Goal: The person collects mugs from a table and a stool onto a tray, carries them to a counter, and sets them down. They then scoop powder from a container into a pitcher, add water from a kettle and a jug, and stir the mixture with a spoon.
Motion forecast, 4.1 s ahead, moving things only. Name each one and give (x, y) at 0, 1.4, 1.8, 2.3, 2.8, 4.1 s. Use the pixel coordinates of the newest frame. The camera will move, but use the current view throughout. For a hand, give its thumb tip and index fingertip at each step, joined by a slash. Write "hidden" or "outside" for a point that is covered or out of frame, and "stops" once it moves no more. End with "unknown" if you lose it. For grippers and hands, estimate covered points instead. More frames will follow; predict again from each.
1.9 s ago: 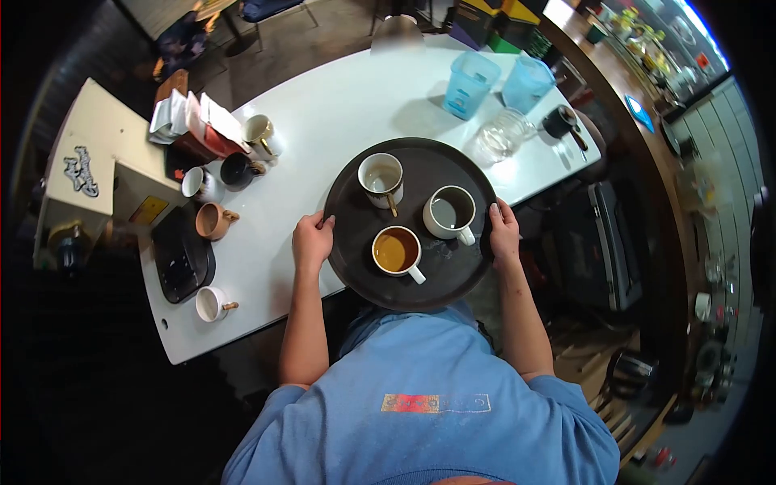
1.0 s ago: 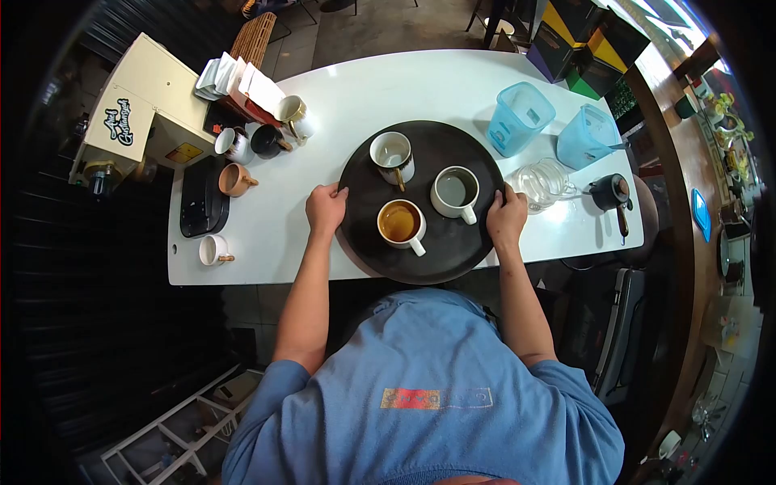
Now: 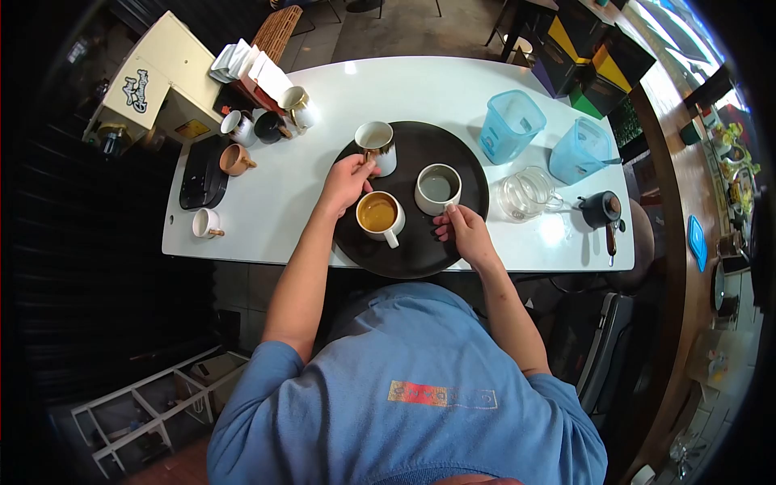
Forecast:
white mug with gold handle: (376, 144) (232, 188) stops
white mug with grey interior: (438, 189) (283, 148) (273, 151) stops
white mug with amber interior: (380, 215) (380, 215) (380, 215) (380, 215) (380, 215) (260, 196)
left hand: (374, 158)/(377, 164) (234, 197)/(228, 217) (228, 195)/(227, 213) (232, 204)/(212, 204) (299, 187)/(290, 183) (198, 243)/(200, 244)
right hand: (451, 201)/(439, 215) (287, 153)/(287, 169) (277, 156)/(278, 172) (288, 151)/(302, 152) (415, 210)/(423, 216) (268, 198)/(275, 214)

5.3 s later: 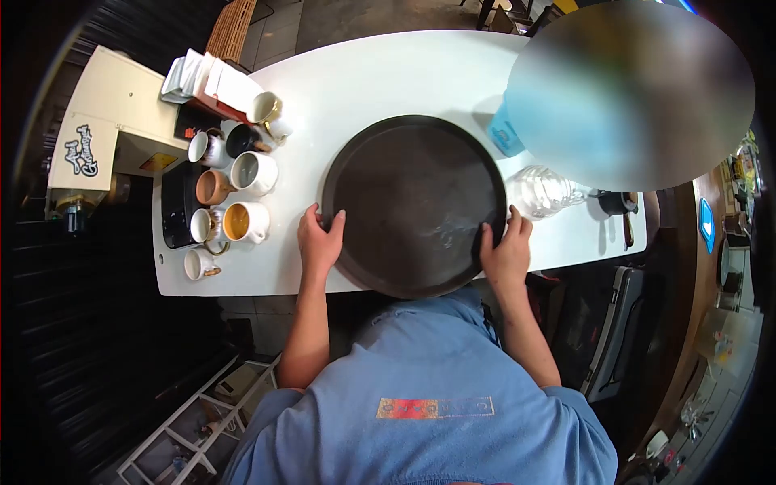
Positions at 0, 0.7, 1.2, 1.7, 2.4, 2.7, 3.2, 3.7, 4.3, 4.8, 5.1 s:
round dark serving tray: (413, 205) (359, 291) (363, 461) (376, 482) (365, 467) stops
left hand: (340, 210)/(316, 201) (292, 365)/(281, 352) outside outside outside/(402, 479) outside/(399, 481) (399, 480)/(405, 476) (385, 484)/outside (398, 478)/(383, 479) (367, 434)/(349, 427) (364, 368)/(346, 354)
right hand: (489, 223)/(515, 204) (459, 262)/(462, 240) (357, 416)/(344, 408) (330, 462)/(321, 460) (324, 456)/(319, 456) (327, 459)/(320, 458) (331, 458)/(321, 456) (324, 469)/(315, 467) (364, 450)/(353, 445) (391, 369)/(380, 356) (418, 293)/(409, 276)

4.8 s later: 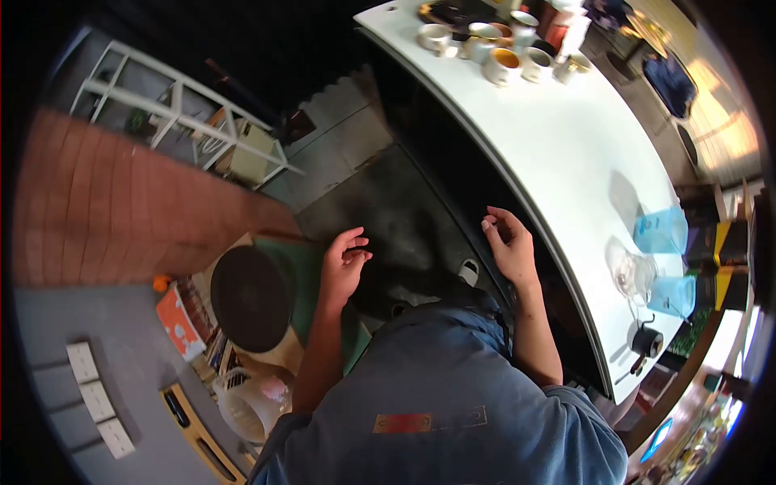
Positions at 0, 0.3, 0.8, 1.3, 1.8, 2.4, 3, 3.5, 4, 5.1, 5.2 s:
left hand: (361, 251)/(362, 226) (463, 201)/(469, 179) (525, 178)/(536, 165) (522, 166)/(536, 163) (528, 168)/(541, 167) (618, 249)/(621, 242) (643, 263)/(643, 254) (649, 247)/(643, 241) (627, 284)/(620, 279) (630, 279)/(615, 289) (631, 279)/(616, 290)
right hand: (488, 222)/(491, 208) (559, 211)/(562, 200) (580, 218)/(589, 210) (576, 212)/(591, 213) (609, 275)/(615, 275) (664, 353)/(669, 353) (663, 355)/(667, 353) (683, 331)/(691, 330) (689, 313)/(693, 310) (705, 341)/(702, 335) (705, 344)/(702, 338)

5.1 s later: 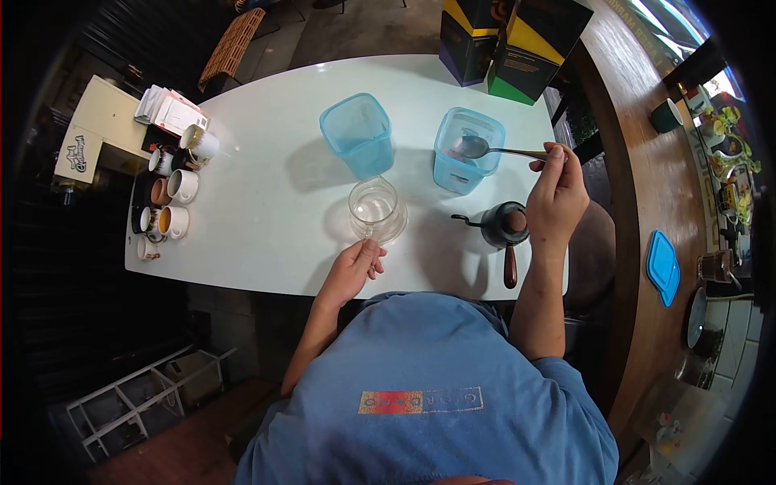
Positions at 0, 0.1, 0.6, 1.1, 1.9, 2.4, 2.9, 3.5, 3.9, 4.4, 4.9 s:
clear glass pitcher: (376, 210) (377, 210) (387, 207) (389, 207) (398, 209) (394, 208) (388, 214) (389, 220) (390, 218) (390, 207) (386, 201)
large metal spoon: (500, 150) (504, 149) (508, 142) (465, 166) (496, 155) (454, 196) (499, 151) (477, 152) (482, 152) (517, 142) (475, 175)
left hand: (372, 237)/(382, 253) (369, 237)/(381, 255) (367, 227)/(378, 250) (367, 228)/(376, 252) (375, 233)/(384, 251) (369, 232)/(378, 247) (363, 238)/(372, 252) (365, 241)/(373, 254) (364, 240)/(372, 253) (365, 227)/(377, 243) (363, 225)/(372, 241)
right hand: (557, 148)/(548, 143) (563, 152)/(553, 145) (595, 167)/(576, 152) (556, 178)/(535, 165) (581, 183)/(566, 171) (533, 240)/(523, 225) (552, 155)/(545, 146) (494, 134)/(494, 133) (521, 135)/(517, 133) (593, 153)/(578, 145) (536, 258)/(533, 237)

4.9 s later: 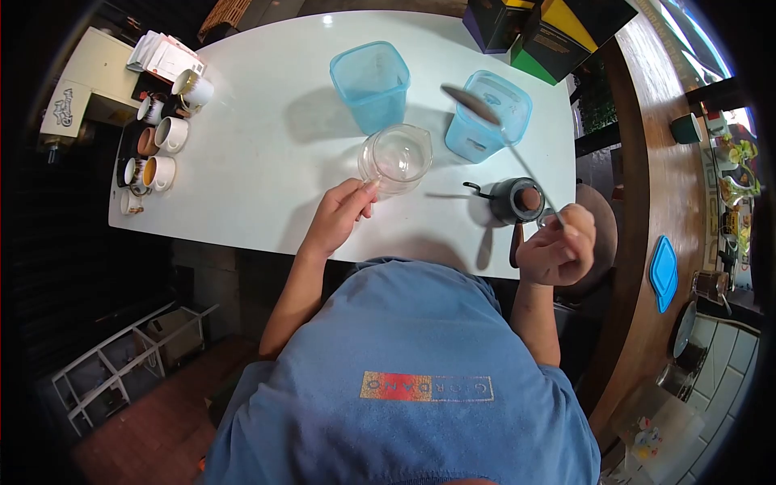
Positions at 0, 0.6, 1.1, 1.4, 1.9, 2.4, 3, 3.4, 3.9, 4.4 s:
clear glass pitcher: (396, 159) (386, 192) (394, 197) (409, 193) (425, 203) (446, 208) stops
black gooseneck kettle: (517, 200) (517, 200) (517, 200) (516, 198) (556, 205) (560, 207) (557, 201) (555, 197) (552, 198) (548, 196)
left hand: (368, 183)/(376, 201) (352, 222)/(364, 226) (359, 221)/(369, 225) (374, 210)/(381, 221) (393, 213)/(397, 231) (408, 211)/(408, 216) (398, 209)/(392, 203) stops
right hand: (563, 243)/(562, 221) (541, 119)/(542, 116) (557, 184)/(581, 179) (523, 232)/(513, 233) (562, 244)/(544, 246) (565, 248)/(549, 247) unknown

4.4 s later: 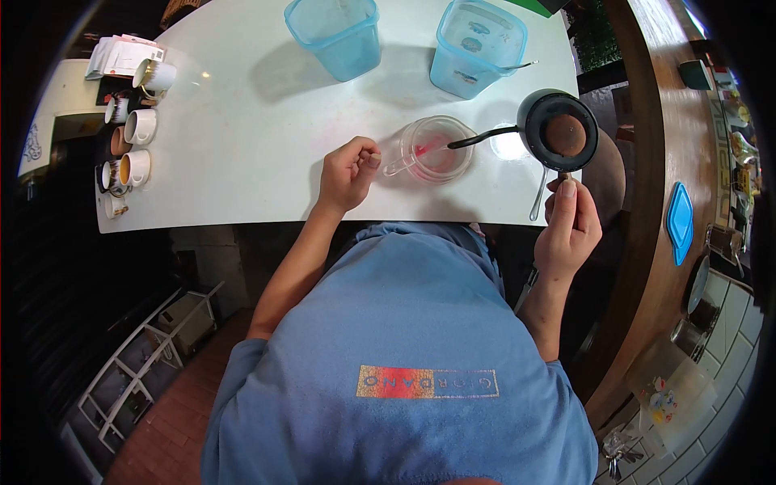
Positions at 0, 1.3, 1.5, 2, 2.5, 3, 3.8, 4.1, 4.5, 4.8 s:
clear glass pitcher: (436, 149) (434, 160) (428, 177) (422, 156) (408, 155) (424, 166) (425, 169) (430, 163) (427, 156) (426, 154)
black gooseneck kettle: (558, 130) (558, 133) (565, 135) (559, 143) (565, 138) (559, 131) (567, 133) (559, 132) (546, 137) (535, 138)
left hand: (382, 150)/(376, 152) (394, 176)/(396, 192) (388, 180)/(386, 200) (376, 170)/(384, 183) (362, 172)/(375, 183) (387, 179)/(390, 197) (386, 181)/(392, 198) (393, 177)/(396, 195) (391, 171)/(398, 190) (389, 167)/(393, 185)
right hand: (565, 180)/(552, 176) (566, 189)/(557, 177) (570, 193)/(562, 181) (563, 201)/(554, 191) (572, 199)/(560, 191) (568, 194)/(556, 184) (576, 194)/(561, 189) (570, 189)/(556, 186) (566, 178)/(543, 182) (551, 166)/(530, 173)

